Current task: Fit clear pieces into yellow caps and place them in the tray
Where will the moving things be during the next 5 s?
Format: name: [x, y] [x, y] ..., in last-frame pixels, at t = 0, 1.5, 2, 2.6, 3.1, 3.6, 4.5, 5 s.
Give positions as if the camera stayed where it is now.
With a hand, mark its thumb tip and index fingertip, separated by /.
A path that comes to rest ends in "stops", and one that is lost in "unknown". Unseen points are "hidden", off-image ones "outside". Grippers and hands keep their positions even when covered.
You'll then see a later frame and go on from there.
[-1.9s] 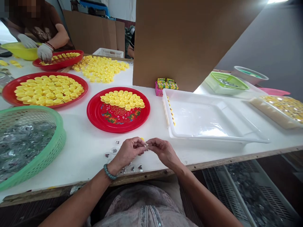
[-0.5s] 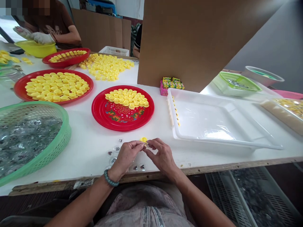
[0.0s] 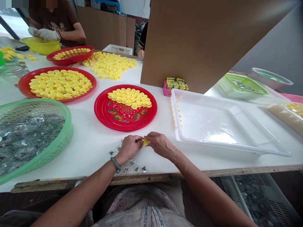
yellow cap: [146, 143] [199, 126] [183, 131] stops
clear round piece with dark print: [146, 141] [196, 126] [182, 130] stops
clear round piece with dark print: [144, 169] [144, 169] [144, 169] [144, 169] [147, 167] [148, 150] [146, 138] [141, 142]
left hand: [142, 142]/[146, 141] [151, 140]/[145, 138] [151, 139]/[144, 138] [146, 138]/[144, 137] [144, 140]/[143, 139] [147, 144]/[148, 145] [146, 137]/[146, 138] [146, 139]/[142, 142]
right hand: [149, 143]/[143, 141] [193, 131]/[194, 128] [184, 135]/[186, 129] [160, 158]/[156, 159] [149, 171]/[146, 166] [149, 152]/[151, 153] [149, 135]/[149, 137] [144, 144]/[141, 137]

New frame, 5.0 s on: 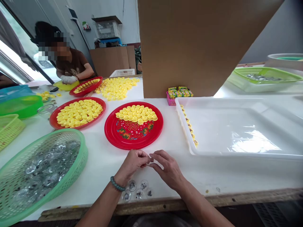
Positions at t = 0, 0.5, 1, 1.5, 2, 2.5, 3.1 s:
clear round piece with dark print: [150, 161] [157, 156] [157, 157] [159, 157] [158, 165] [151, 164] [152, 165]
yellow cap: [141, 122] [141, 122] [143, 124] [144, 132] [151, 164] [152, 164] [153, 167]
left hand: [153, 158]/[151, 161] [146, 127]/[144, 127] [145, 125]/[143, 122] [145, 134]/[147, 130] [150, 168]/[154, 158] [146, 165]/[151, 163] [152, 163]/[151, 161]
right hand: [153, 164]/[149, 156] [158, 160]/[157, 154] [158, 161]/[156, 155] [159, 162]/[158, 155] [158, 169]/[156, 160] [153, 166]/[149, 164] [156, 164]/[154, 166]

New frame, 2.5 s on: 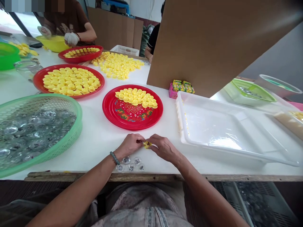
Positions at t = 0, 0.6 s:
left hand: [143, 144]/[147, 143] [149, 143]/[147, 142]

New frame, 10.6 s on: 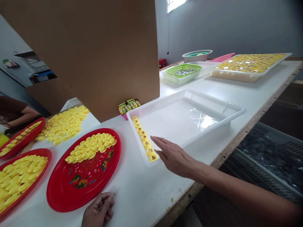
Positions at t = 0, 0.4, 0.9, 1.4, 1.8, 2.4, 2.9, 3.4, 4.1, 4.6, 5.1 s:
yellow cap: hidden hidden hidden hidden [78, 160] [104, 196] [102, 209] [101, 205] [99, 204] [98, 204] [100, 206]
clear round piece with dark print: hidden [110, 226] [110, 226] [110, 226] [108, 224] [128, 192] [128, 192] [120, 188] [121, 192] [123, 192] [122, 189]
right hand: [157, 151]/[150, 139] [126, 224]/[118, 223] outside outside outside [114, 199]/[115, 203] [109, 202]/[112, 202] [99, 201]/[103, 189] [105, 206]/[100, 200] [102, 208]/[102, 209] [104, 206]/[100, 197]

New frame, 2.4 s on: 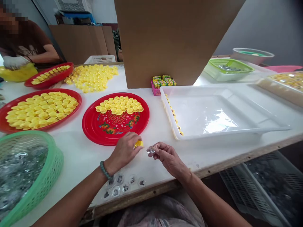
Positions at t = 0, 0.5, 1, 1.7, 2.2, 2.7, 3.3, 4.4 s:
yellow cap: [139, 144] [142, 151] [140, 149] [139, 147] [139, 146] [140, 148] stops
clear round piece with dark print: [151, 151] [151, 151] [145, 145] [144, 149] [147, 149] [145, 147] [146, 145] [143, 148]
left hand: [141, 142]/[140, 140] [143, 149]/[145, 146] [141, 151]/[140, 145] [141, 150]/[142, 146] [141, 151]/[144, 148] [138, 146]/[138, 144] [133, 148]/[136, 144] [138, 148]/[141, 145]
right hand: [154, 147]/[153, 152] [152, 148]/[150, 150] [146, 144]/[146, 137] [142, 151]/[138, 145] [144, 150]/[144, 151] [142, 150]/[139, 143] [143, 149]/[139, 142] [144, 150]/[138, 146]

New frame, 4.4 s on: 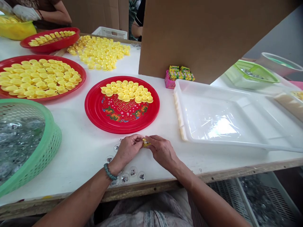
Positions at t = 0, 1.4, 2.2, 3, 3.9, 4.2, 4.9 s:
left hand: [144, 141]/[147, 138] [147, 141]/[145, 140] [147, 141]/[146, 140] [146, 139]/[148, 139] [146, 141]/[149, 138] [146, 143]/[149, 139] [151, 142]/[148, 142]
right hand: [150, 144]/[144, 139] [148, 145]/[146, 138] [150, 145]/[148, 137] [151, 144]/[150, 137] [150, 145]/[145, 143] [149, 149]/[145, 139] [152, 145]/[149, 147]

